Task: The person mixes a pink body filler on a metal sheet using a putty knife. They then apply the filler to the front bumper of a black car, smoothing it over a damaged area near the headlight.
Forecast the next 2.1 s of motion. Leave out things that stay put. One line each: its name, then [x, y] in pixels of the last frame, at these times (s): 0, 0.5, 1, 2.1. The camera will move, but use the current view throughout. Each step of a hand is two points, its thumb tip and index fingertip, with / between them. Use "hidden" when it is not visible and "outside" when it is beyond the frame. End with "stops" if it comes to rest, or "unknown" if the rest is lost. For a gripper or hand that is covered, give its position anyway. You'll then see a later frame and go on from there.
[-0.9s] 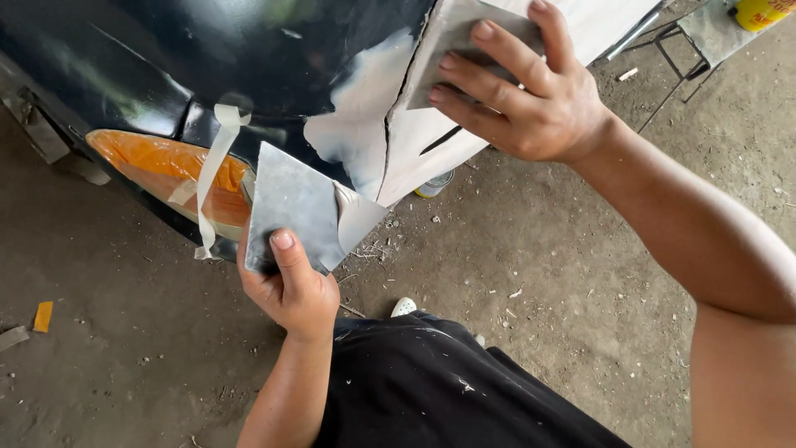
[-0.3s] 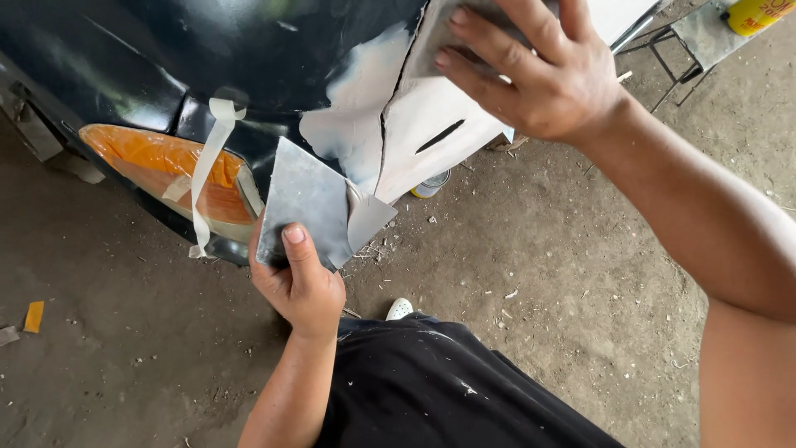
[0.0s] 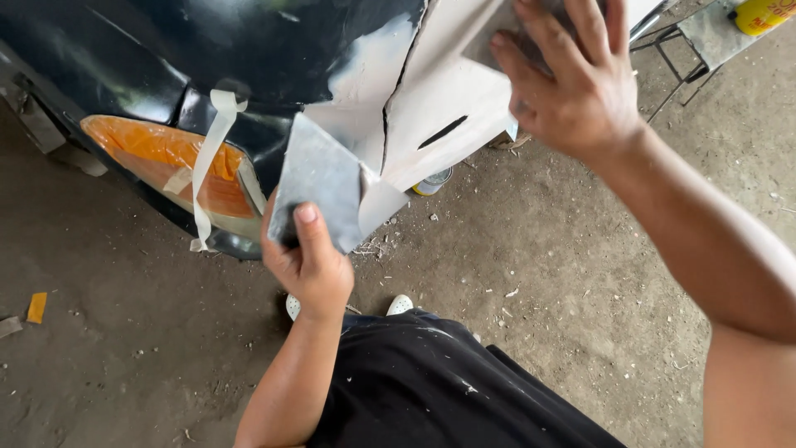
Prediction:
metal sheet with pink filler: [327, 187] [298, 192] [303, 189] [332, 188]
flat metal putty spreader: [522, 35] [438, 153] [454, 62] [418, 202]
left hand: [303, 209]/[297, 182] [288, 219]/[276, 198] [286, 223]/[262, 194] [319, 218]/[312, 190]
right hand: [529, 70]/[507, 39] [435, 208]/[405, 193] [457, 104]/[434, 85] [430, 256]/[400, 223]

